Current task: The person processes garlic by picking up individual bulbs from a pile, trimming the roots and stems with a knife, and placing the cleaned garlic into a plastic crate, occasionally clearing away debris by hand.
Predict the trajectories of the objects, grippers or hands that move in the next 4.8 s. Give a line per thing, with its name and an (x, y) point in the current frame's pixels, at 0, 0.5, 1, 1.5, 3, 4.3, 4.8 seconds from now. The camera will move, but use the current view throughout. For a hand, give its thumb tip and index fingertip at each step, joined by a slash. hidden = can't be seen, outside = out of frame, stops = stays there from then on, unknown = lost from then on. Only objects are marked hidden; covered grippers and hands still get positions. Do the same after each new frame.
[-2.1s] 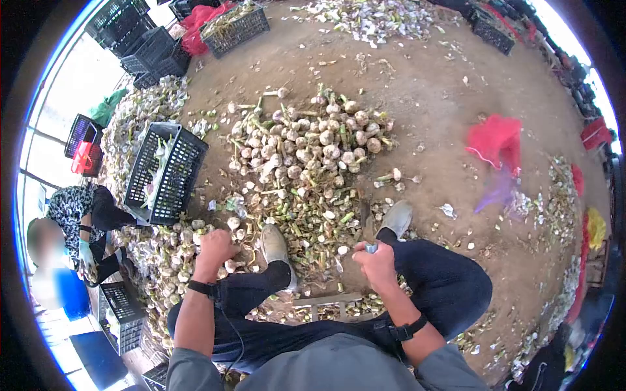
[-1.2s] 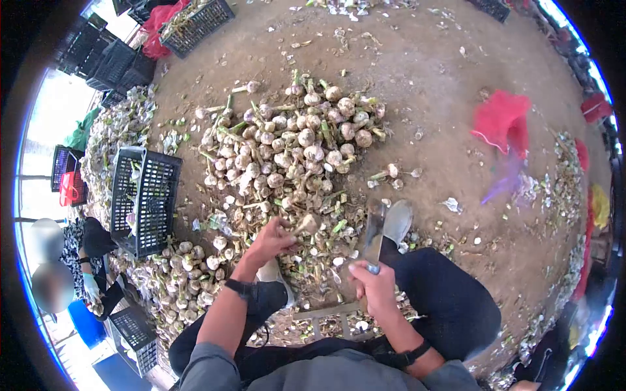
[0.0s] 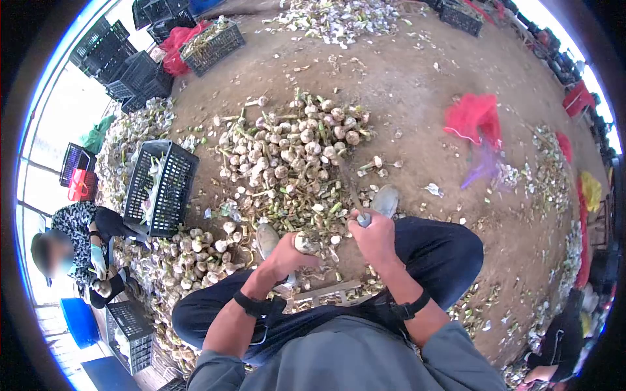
broad-bladed knife: (354, 197) (309, 250) (355, 223) (348, 217) (371, 197) (320, 245) (323, 250)
garlic bulb: (307, 242) (303, 243) (300, 243) (325, 245) hidden hidden hidden
garlic bulb: hidden hidden hidden hidden (324, 167) hidden (310, 242)
left hand: (324, 261)/(323, 248) (319, 257)/(323, 249) (318, 258)/(312, 248) (335, 253)/(323, 215) (326, 176)/(318, 162) (331, 252)/(329, 248) (332, 254)/(332, 248)
right hand: (352, 225)/(354, 221) (326, 263)/(331, 254) (349, 237)/(352, 231) (335, 230)/(332, 237) (354, 216)/(356, 214) (339, 257)/(340, 246) (342, 257)/(346, 248)

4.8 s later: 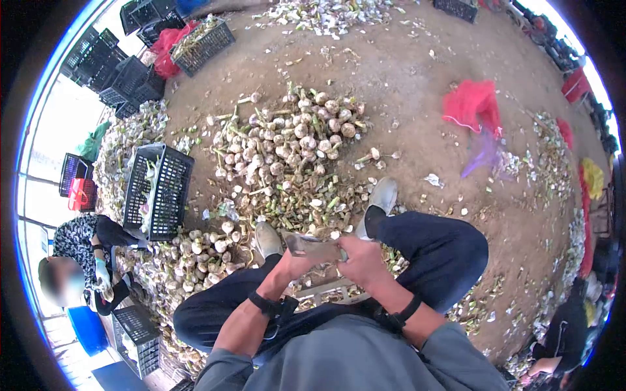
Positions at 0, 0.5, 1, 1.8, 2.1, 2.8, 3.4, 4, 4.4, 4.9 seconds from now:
broad-bladed knife: (319, 250) (348, 220) (333, 204) (334, 213) (343, 202) (352, 197) (397, 204) (399, 225) (343, 254) (319, 257)
garlic bulb: (305, 242) (297, 240) (303, 244) (258, 227) hidden hidden hidden hidden hidden hidden
garlic bulb: hidden hidden hidden hidden hidden hidden hidden hidden (333, 223) (317, 233)
left hand: (328, 254)/(328, 247) (319, 261)/(311, 238) (290, 231)/(297, 214) (269, 237)/(261, 237) (268, 207)/(264, 197) (294, 201)/(294, 199) (338, 228)/(348, 215) (367, 244)/(368, 222) (339, 244)/(339, 225) (319, 258)/(317, 233)
right hand: (339, 256)/(343, 247) (343, 233)/(347, 227) (314, 225)/(312, 225) (332, 231)/(339, 229) (334, 223)/(334, 223) (344, 214)/(347, 218) (375, 217)/(376, 224) (388, 239)/(394, 230) (359, 267)/(366, 258) (347, 263)/(353, 252)

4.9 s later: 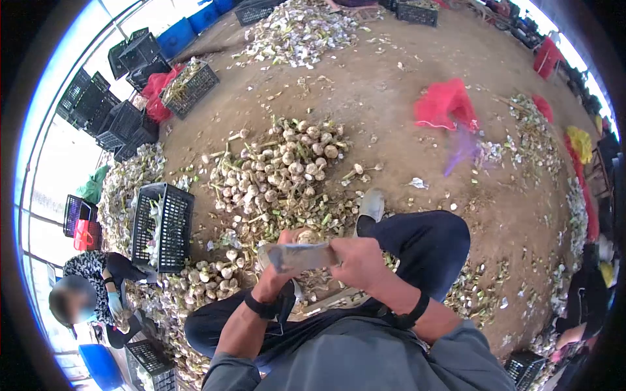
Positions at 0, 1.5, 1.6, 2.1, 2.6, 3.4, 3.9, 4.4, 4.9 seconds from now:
broad-bladed knife: (309, 256) (336, 206) (331, 212) (330, 216) (348, 181) (361, 180) (340, 179) (315, 207) (297, 246)
garlic bulb: (307, 238) (297, 222) (295, 224) (290, 221) hidden hidden hidden hidden hidden
garlic bulb: hidden hidden hidden hidden hidden (299, 171) (315, 205) (302, 228) (290, 230)
left hand: (311, 259)/(307, 238) (311, 218)/(306, 216) (311, 220)/(305, 218) (304, 218)/(300, 214) (240, 251)/(236, 250) (303, 176)/(299, 166) (321, 221)/(317, 197) (314, 239)/(298, 220) (307, 246)/(297, 228)
right hand: (335, 258)/(339, 248) (333, 230)/(335, 221) (330, 233)/(332, 223) (333, 234)/(336, 228) (337, 206)/(338, 205) (344, 197)/(346, 197) (324, 193)/(324, 197) (311, 217)/(320, 213) (314, 253)/(319, 243)

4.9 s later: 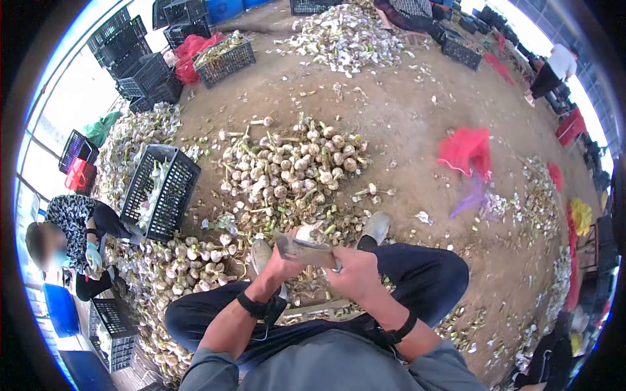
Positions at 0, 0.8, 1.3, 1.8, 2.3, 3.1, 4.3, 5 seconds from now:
broad-bladed knife: (313, 254) (359, 228) (354, 224) (318, 225) (348, 225) (358, 199) (293, 210) (281, 231)
garlic bulb: (306, 236) (300, 240) (315, 236) (294, 239) (209, 221) hidden hidden hidden
garlic bulb: hidden hidden hidden hidden hidden hidden (282, 216) (271, 224)
left hand: (319, 255)/(314, 235) (317, 256)/(308, 231) (314, 241)/(312, 212) (307, 237)/(305, 227) (217, 231)/(210, 227) (184, 259)/(182, 258) (289, 223)/(290, 214) (278, 232)/(278, 226)
right hand: (328, 265)/(336, 256) (349, 241)/(356, 238) (329, 239)/(328, 236) (321, 240)/(323, 235) (338, 244)/(342, 243) (343, 218)/(346, 217) (298, 218)/(302, 215) (297, 232)/(300, 228)

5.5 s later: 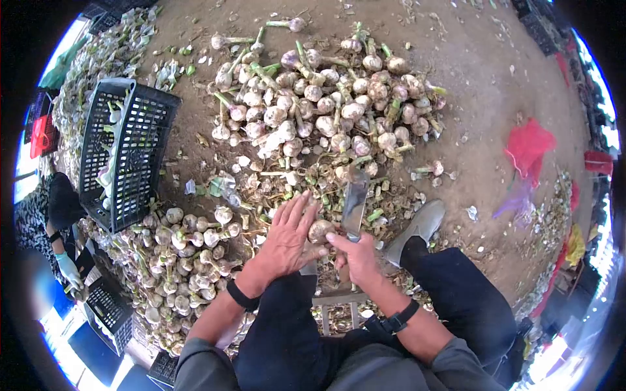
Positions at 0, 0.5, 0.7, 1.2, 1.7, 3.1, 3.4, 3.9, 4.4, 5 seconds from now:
broad-bladed knife: (353, 215) (315, 218) (314, 218) (359, 215) (374, 201) (319, 228) (375, 209) (361, 200) (334, 205) (350, 215)
garlic bulb: (321, 232) (296, 227) (297, 231) hidden hidden hidden hidden hidden hidden hidden
garlic bulb: hidden hidden hidden hidden hidden (318, 215) (316, 221) (329, 215) (318, 218) (294, 224)
left hand: (326, 246)/(317, 204) (307, 224)/(310, 217) (309, 227)/(312, 223) (230, 258)/(220, 254) (292, 144)/(278, 120) (324, 235)/(320, 218) (330, 243)/(322, 218) (339, 231)/(321, 185) (322, 228)/(328, 211) (309, 226)/(306, 219)
right hand: (331, 231)/(329, 235) (321, 238)/(328, 228) (321, 237)/(329, 226) (354, 231)/(359, 229) (365, 223)/(370, 223) (339, 240)/(344, 232) (367, 222)/(371, 221) (342, 219)/(336, 219) (338, 226)/(343, 214) (349, 233)/(355, 228)

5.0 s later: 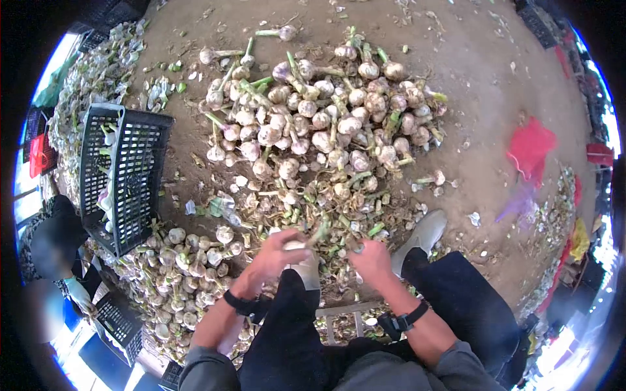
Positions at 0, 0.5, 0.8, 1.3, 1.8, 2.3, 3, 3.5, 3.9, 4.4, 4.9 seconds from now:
broad-bladed knife: (349, 235) (324, 241) (328, 245) (340, 222) (362, 208) (317, 237) (311, 254) (359, 219) (331, 240) (327, 228) (346, 218)
garlic bulb: (293, 249) (267, 251) (278, 272) (206, 257) hidden hidden hidden hidden hidden hidden hidden
garlic bulb: (289, 168) (289, 168) (289, 168) (289, 168) (299, 180) (306, 224) (310, 236) (309, 241) (313, 238) (295, 240) (214, 261)
left hand: (308, 252)/(305, 243) (282, 250)/(283, 245) (284, 266)/(288, 262) (209, 261)/(207, 255) (294, 184)/(292, 168) (321, 244)/(318, 226) (314, 261)/(307, 236) (324, 262)/(308, 234) (319, 240)/(319, 215) (315, 242)/(308, 233) (218, 267)/(210, 263)
right hand: (349, 253)/(355, 246) (326, 255)/(330, 251) (331, 262)/(335, 254) (341, 248)/(346, 242) (358, 233)/(362, 231) (337, 251)/(341, 242) (334, 264)/(338, 256) (345, 241)/(346, 242) (322, 252)/(327, 239) (335, 252)/(342, 243) (346, 238)/(352, 236)

